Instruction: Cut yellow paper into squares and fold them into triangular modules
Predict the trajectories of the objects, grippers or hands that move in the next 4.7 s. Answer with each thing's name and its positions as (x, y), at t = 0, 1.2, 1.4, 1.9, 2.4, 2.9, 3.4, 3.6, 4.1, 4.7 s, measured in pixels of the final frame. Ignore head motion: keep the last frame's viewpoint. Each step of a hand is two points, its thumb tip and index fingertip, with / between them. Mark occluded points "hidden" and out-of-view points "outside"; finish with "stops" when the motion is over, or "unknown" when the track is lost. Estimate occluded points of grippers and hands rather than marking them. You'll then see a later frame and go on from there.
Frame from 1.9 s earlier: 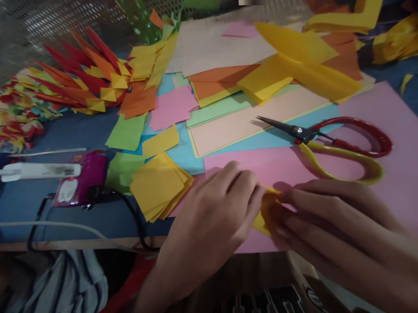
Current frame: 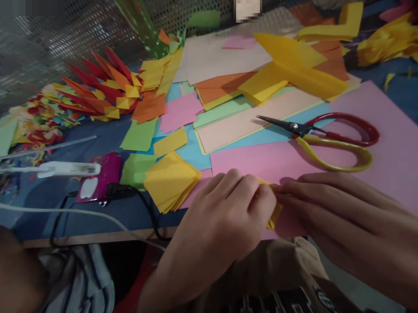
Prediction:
yellow paper square: (274, 205) (267, 208) (268, 205) (266, 203) (262, 189) (263, 194) (263, 195) (263, 193) (264, 194) (260, 194)
left hand: (260, 198)/(259, 202) (260, 179)/(257, 190) (260, 179)/(261, 177) (254, 195)/(265, 189) (246, 195)/(245, 197) (253, 186)/(255, 187) (253, 172)/(254, 183) (250, 174)/(253, 181) (251, 171)/(252, 179) (246, 186)/(256, 172)
right hand: (305, 213)/(280, 201) (305, 223)/(282, 218) (306, 219)/(285, 217) (278, 211)/(271, 195) (296, 217)/(270, 214) (305, 206)/(272, 206) (302, 214)/(270, 197) (299, 215)/(268, 193) (292, 211)/(268, 184) (277, 195)/(269, 182)

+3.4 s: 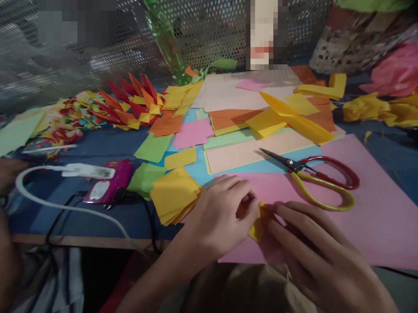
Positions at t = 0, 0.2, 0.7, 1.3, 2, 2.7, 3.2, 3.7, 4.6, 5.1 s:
left hand: (252, 198)/(252, 208) (249, 199)/(251, 206) (250, 196)/(251, 204) (244, 209)/(255, 197) (248, 207)/(246, 206) (239, 206)/(240, 217) (253, 231)/(250, 228) (249, 245)/(249, 227) (251, 218)/(250, 225) (247, 215)/(249, 217)
right hand: (294, 245)/(265, 223) (291, 245)/(264, 219) (285, 240)/(265, 210) (271, 223)/(265, 209) (264, 211)/(262, 197) (277, 206)/(262, 209) (280, 220)/(262, 222) (287, 232)/(264, 235) (267, 225)/(256, 218) (262, 222)/(259, 213)

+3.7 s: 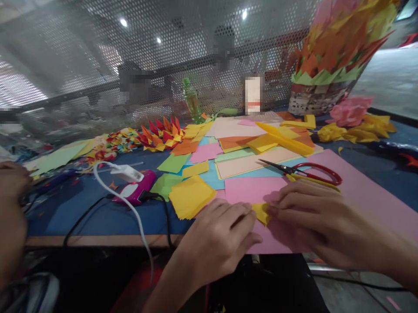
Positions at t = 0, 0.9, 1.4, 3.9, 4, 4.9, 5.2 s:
yellow paper square: (261, 212) (264, 210) (261, 210) (329, 145) (377, 98) hidden hidden
yellow paper square: (190, 197) (190, 197) (190, 197) (190, 197) (190, 196) (189, 191) (223, 201)
left hand: (259, 231)/(258, 218) (258, 207)/(258, 215) (255, 207)/(256, 207) unknown
right hand: (292, 220)/(271, 222) (272, 211)/(263, 208) (269, 215)/(265, 207) (333, 146)/(327, 145) (390, 96)/(373, 106) (296, 200)/(284, 186) (292, 216)/(278, 193)

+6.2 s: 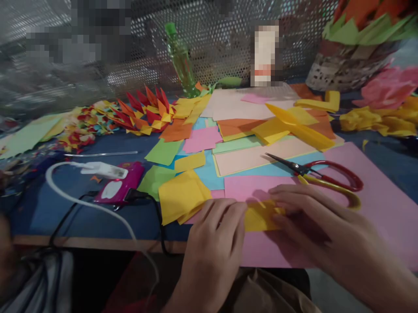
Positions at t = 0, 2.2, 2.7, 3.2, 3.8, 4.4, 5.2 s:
yellow paper square: (260, 217) hidden (252, 212) (249, 207) (264, 218) (247, 210) (254, 205)

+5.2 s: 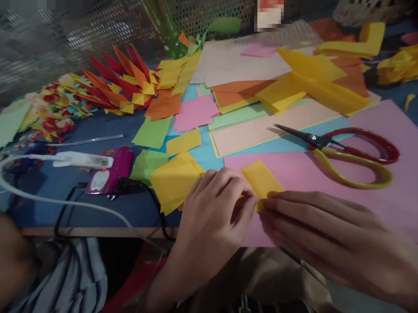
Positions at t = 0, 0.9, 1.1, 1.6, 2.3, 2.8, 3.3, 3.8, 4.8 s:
yellow paper square: (259, 187) (272, 231) (272, 232) (283, 222) (283, 230) (266, 205) (265, 203) (270, 210) (263, 202)
left hand: (251, 196)/(250, 202) (252, 234)/(254, 230) (257, 239)/(253, 226) (270, 239)/(264, 209) (259, 196)/(274, 180) (251, 185)/(247, 171) (247, 184)/(247, 177) (253, 204)/(263, 199) (263, 233)/(266, 210)
right hand: (291, 230)/(265, 221) (295, 225)/(261, 215) (280, 216)/(255, 211) (302, 208)/(288, 210) (300, 203)/(301, 207) (292, 220)/(281, 217) (283, 212)/(273, 209) (282, 212)/(270, 195) (292, 215)/(272, 199)

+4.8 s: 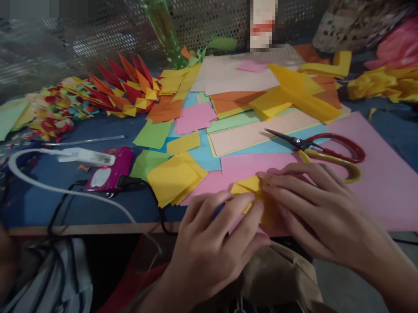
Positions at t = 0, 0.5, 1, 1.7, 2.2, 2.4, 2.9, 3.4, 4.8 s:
yellow paper square: (256, 197) (253, 192) (259, 189) (256, 187) (251, 186) stops
left hand: (256, 224)/(259, 202) (244, 217)/(255, 208) (249, 193)/(253, 197) (251, 203)/(254, 198) (258, 234)/(260, 207) (260, 236)/(264, 208) (258, 236)/(265, 211) (254, 231)/(261, 208) (255, 239)/(269, 214)
right hand: (281, 208)/(264, 194) (282, 209)/(269, 197) (294, 214)/(270, 209) (282, 223)/(273, 215) (299, 227)/(273, 205) (294, 228)/(272, 207) (295, 230)/(269, 207) (303, 224)/(273, 213) (293, 225)/(272, 210)

